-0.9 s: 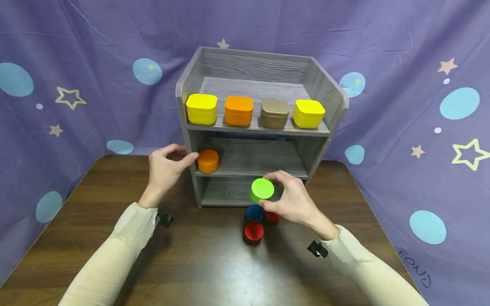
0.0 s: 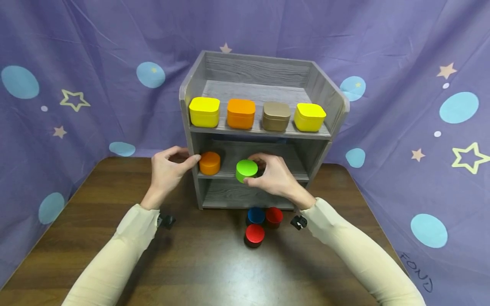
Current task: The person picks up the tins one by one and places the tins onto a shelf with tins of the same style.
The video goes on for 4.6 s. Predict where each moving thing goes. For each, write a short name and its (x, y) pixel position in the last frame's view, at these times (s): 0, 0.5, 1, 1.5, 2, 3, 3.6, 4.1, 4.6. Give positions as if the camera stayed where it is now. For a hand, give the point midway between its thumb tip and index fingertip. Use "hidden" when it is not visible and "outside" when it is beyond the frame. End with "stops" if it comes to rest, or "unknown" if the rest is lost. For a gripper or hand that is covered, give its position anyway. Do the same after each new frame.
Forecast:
green round tin: (247, 171) (239, 168) (235, 165) stops
right hand: (240, 171) (233, 167) (229, 165) (229, 163) (232, 164) (256, 173) (267, 188) (273, 202) (276, 210)

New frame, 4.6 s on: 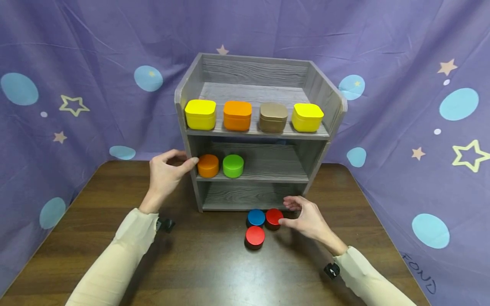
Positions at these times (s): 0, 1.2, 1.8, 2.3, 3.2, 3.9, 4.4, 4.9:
red round tin: (274, 219) (274, 219) (274, 219) (274, 219) (274, 216) (272, 209) (268, 203) (268, 184)
right hand: (276, 211) (273, 219) (272, 220) (269, 219) (269, 216) (266, 210) (262, 203) (262, 185)

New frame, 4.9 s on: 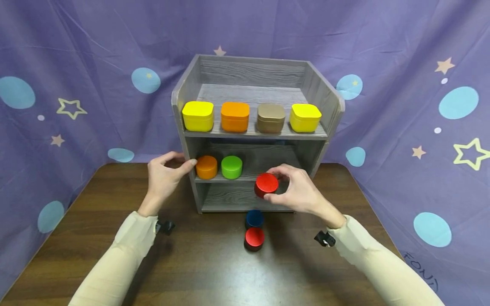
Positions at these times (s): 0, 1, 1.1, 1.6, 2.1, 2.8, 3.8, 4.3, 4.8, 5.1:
red round tin: (266, 185) (256, 168) stops
right hand: (261, 186) (251, 168) (251, 168) (252, 167) (257, 171) (264, 190) (259, 229) (257, 234) (255, 237) (253, 239)

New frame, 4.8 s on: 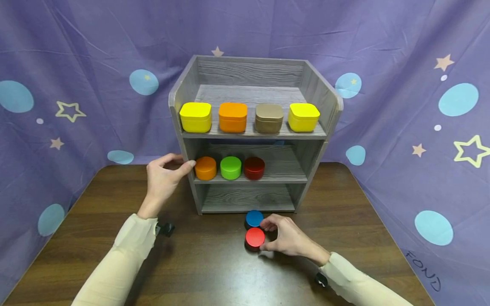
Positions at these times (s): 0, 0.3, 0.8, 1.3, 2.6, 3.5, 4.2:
red round tin: (255, 239) (255, 238) (254, 239) (252, 240) (257, 230) (271, 204) (276, 186)
right hand: (255, 237) (253, 239) (250, 240) (248, 242) (252, 232) (266, 205) (271, 186)

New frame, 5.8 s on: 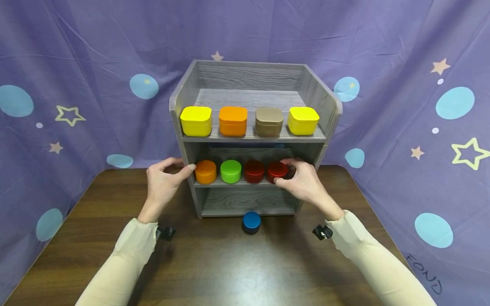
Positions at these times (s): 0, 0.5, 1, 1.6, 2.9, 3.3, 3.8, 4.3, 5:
right hand: (273, 172) (273, 171) (275, 174) (277, 181) (267, 200) (259, 212) (255, 220) (251, 223) (248, 224)

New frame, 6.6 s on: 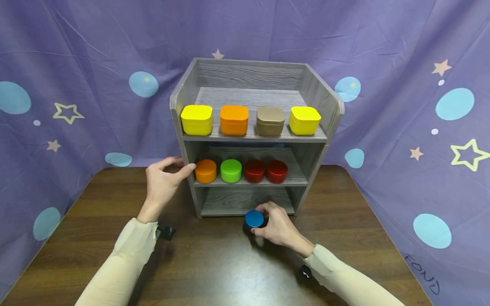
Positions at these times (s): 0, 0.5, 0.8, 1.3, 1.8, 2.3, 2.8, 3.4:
blue round tin: (254, 221) (262, 217) (265, 215) (273, 207) (282, 198) (292, 187) (299, 181) (298, 179)
right hand: (248, 222) (256, 218) (259, 215) (268, 208) (276, 198) (287, 187) (293, 182) (292, 179)

